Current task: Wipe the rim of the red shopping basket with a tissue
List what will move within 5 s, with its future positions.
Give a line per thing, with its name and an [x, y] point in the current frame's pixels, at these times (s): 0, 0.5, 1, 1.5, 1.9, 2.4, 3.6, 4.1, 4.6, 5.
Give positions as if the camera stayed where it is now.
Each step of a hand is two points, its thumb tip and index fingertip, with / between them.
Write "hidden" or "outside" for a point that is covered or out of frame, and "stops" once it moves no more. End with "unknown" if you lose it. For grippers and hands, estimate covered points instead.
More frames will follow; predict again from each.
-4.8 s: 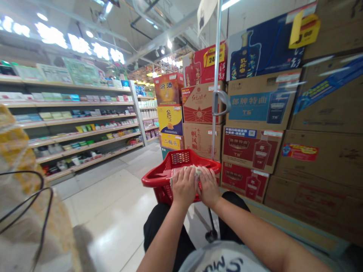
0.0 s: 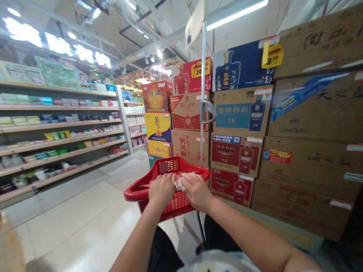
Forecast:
red shopping basket cart: [170, 185] [171, 186] [170, 186] [169, 186] [169, 186] [168, 185] [169, 183] [170, 185] [165, 185] [161, 186]
crumpled white tissue: [180, 184] [178, 192] hidden hidden hidden [174, 181] [174, 183] [187, 179] [182, 185] [176, 190]
left hand: [175, 177]/[173, 179] [170, 178]/[169, 181] [167, 177]/[166, 182] [167, 178]/[166, 182] [168, 177]/[166, 182] [170, 181]/[170, 177] [173, 185]/[172, 172] [172, 185]/[172, 173] [180, 191]/[181, 178] [166, 192]/[166, 184]
right hand: [187, 189]/[180, 177] [185, 194]/[175, 188] [181, 190]/[174, 179] [179, 195]/[173, 181] [181, 193]/[173, 180] [180, 191]/[175, 179] [185, 191]/[178, 179] [191, 185]/[185, 175] [187, 188]/[180, 178] [184, 194]/[175, 185]

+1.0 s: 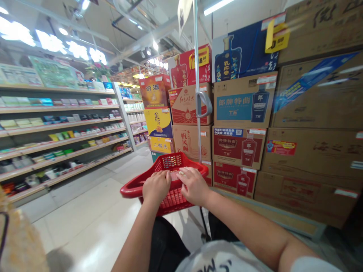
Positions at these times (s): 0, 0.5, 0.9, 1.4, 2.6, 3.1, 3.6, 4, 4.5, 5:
red shopping basket cart: [172, 181] [171, 181] [171, 181] [170, 180] [170, 178] [172, 180] [167, 180] [163, 182] [156, 184] [156, 184]
crumpled white tissue: hidden hidden hidden [176, 176] [176, 178] [189, 174] [183, 179] [178, 184] [173, 186] [172, 185]
left hand: [169, 173]/[168, 177] [169, 173]/[168, 177] [169, 173]/[168, 177] [172, 176]/[172, 172] [175, 180]/[174, 168] [174, 180]/[173, 168] [182, 186]/[182, 173] [169, 187]/[167, 179] [171, 195]/[170, 184] [171, 195]/[168, 185]
right hand: [183, 185]/[176, 174] [181, 189]/[175, 176] [183, 187]/[175, 175] [182, 186]/[177, 174] [187, 185]/[180, 174] [193, 180]/[186, 169] [188, 182]/[181, 173] [186, 189]/[176, 180] [179, 189]/[171, 182] [178, 191]/[168, 182]

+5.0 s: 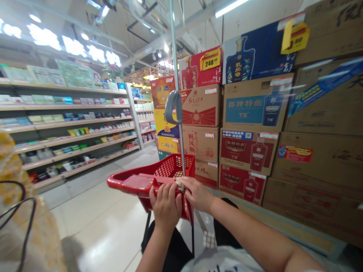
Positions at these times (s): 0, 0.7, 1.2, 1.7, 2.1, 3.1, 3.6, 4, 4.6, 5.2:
crumpled white tissue: [180, 184] [178, 190] [178, 192] [176, 192] [177, 191] [177, 190] [177, 192] [176, 192] [177, 190] [178, 187]
right hand: [186, 191]/[176, 181] [184, 195]/[174, 185] [184, 197]/[173, 188] [183, 198]/[172, 186] [184, 196]/[173, 185] [183, 197]/[173, 185] [183, 197]/[173, 185] [183, 197]/[173, 185] [183, 195]/[173, 183] [185, 194]/[175, 183]

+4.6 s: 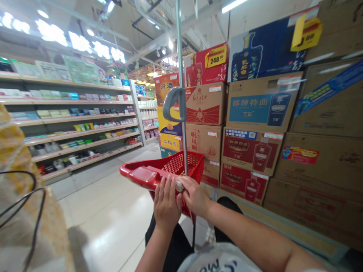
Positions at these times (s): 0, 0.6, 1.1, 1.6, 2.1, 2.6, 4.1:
red shopping basket cart: [173, 177] [173, 177] [174, 177] [174, 177] [174, 178] [174, 177] [184, 181]
crumpled white tissue: [179, 186] [181, 184] [179, 186] [179, 187] [180, 187] [184, 183] [170, 182]
left hand: [178, 193]/[175, 179] [178, 193]/[176, 179] [177, 193]/[176, 180] [177, 194]/[176, 180] [178, 194]/[176, 180] [178, 193]/[177, 183] [140, 188]/[146, 185]
right hand: [185, 191]/[176, 179] [187, 191]/[177, 179] [185, 193]/[176, 179] [185, 193]/[176, 180] [185, 195]/[175, 181] [192, 187]/[183, 178] [174, 188]/[168, 183]

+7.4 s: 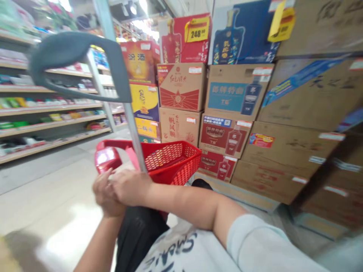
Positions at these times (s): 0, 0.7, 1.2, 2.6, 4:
red shopping basket cart: [162, 164] [160, 170] [159, 167] [168, 170] [160, 167]
crumpled white tissue: [116, 173] [117, 192] hidden [138, 185] hidden
left hand: [115, 186]/[113, 176] [105, 193]/[106, 176] [92, 195]/[85, 176] [132, 180]/[133, 178] [125, 171]/[124, 173]
right hand: [112, 193]/[112, 186] [124, 201]/[115, 189] [106, 200]/[102, 187] [136, 167]/[128, 169] [129, 188]/[117, 174]

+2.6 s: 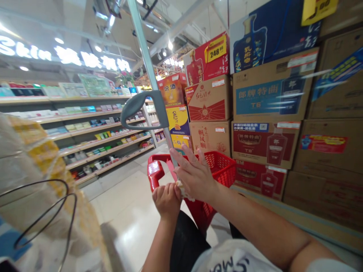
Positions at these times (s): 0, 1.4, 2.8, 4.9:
red shopping basket cart: [204, 178] [197, 175] [192, 174] [199, 161]
crumpled white tissue: [183, 190] hidden [175, 178] [176, 167]
left hand: [176, 186]/[177, 184] [170, 178]/[169, 180] [160, 172]/[161, 177] [168, 166]/[170, 168]
right hand: [180, 174]/[174, 176] [175, 192]/[165, 180] [177, 181]/[171, 175] [179, 175]/[174, 164]

